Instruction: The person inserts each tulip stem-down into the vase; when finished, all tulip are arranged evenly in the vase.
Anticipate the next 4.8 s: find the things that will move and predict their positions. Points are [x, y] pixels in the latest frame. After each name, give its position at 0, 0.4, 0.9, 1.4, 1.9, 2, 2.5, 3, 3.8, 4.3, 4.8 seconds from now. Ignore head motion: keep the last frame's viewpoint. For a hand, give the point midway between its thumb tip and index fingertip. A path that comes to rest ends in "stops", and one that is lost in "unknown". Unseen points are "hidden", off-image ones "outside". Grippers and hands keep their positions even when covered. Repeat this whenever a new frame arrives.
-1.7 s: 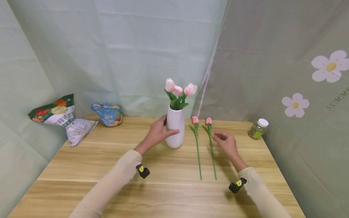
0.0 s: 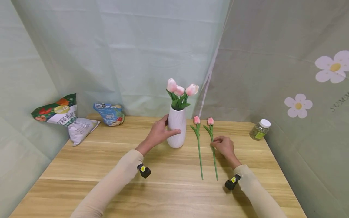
pink tulip with green stem: [213, 144] [213, 144] [215, 143] [219, 137] [221, 127] [222, 125] [230, 117] [231, 106] [234, 94] [239, 87] [239, 80]
right hand: [207, 143] [208, 143] [209, 142] [213, 136] [215, 128] [216, 126] [223, 118] [223, 110] [221, 100] [222, 92] [219, 86]

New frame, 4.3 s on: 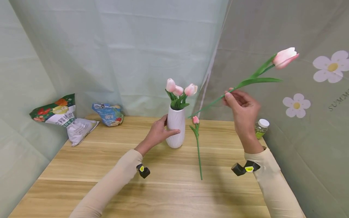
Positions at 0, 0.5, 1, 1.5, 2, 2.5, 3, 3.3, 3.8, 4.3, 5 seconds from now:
pink tulip with green stem: [237, 87] [238, 80] [222, 83] [204, 90] [193, 98] [188, 99] [179, 105] stops
right hand: [221, 92] [217, 86] [204, 90] [190, 99] [181, 105] [178, 106] [179, 110] [187, 115] [198, 128] [195, 138] [192, 142]

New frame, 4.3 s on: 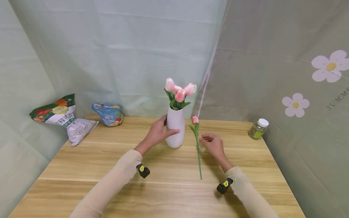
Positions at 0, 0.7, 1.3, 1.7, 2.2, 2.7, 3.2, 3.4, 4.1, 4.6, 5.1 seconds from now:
pink tulip with green stem: [197, 142] [197, 142] [198, 143] [198, 143] [201, 142] [207, 132] [211, 121] [213, 118] [221, 104] [230, 96] [237, 88]
right hand: [195, 138] [192, 142] [191, 143] [192, 143] [195, 141] [201, 133] [205, 125] [206, 122] [212, 111] [217, 105] [221, 94]

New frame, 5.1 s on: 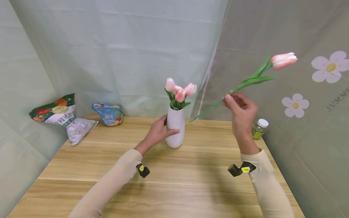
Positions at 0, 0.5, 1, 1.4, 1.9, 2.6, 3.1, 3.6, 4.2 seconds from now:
pink tulip with green stem: [238, 88] [242, 82] [232, 83] [216, 86] [214, 83] [202, 93] [198, 99] [190, 98] hidden
right hand: [222, 95] [222, 89] [212, 89] [200, 92] [200, 89] [187, 100] [184, 104] [178, 106] unknown

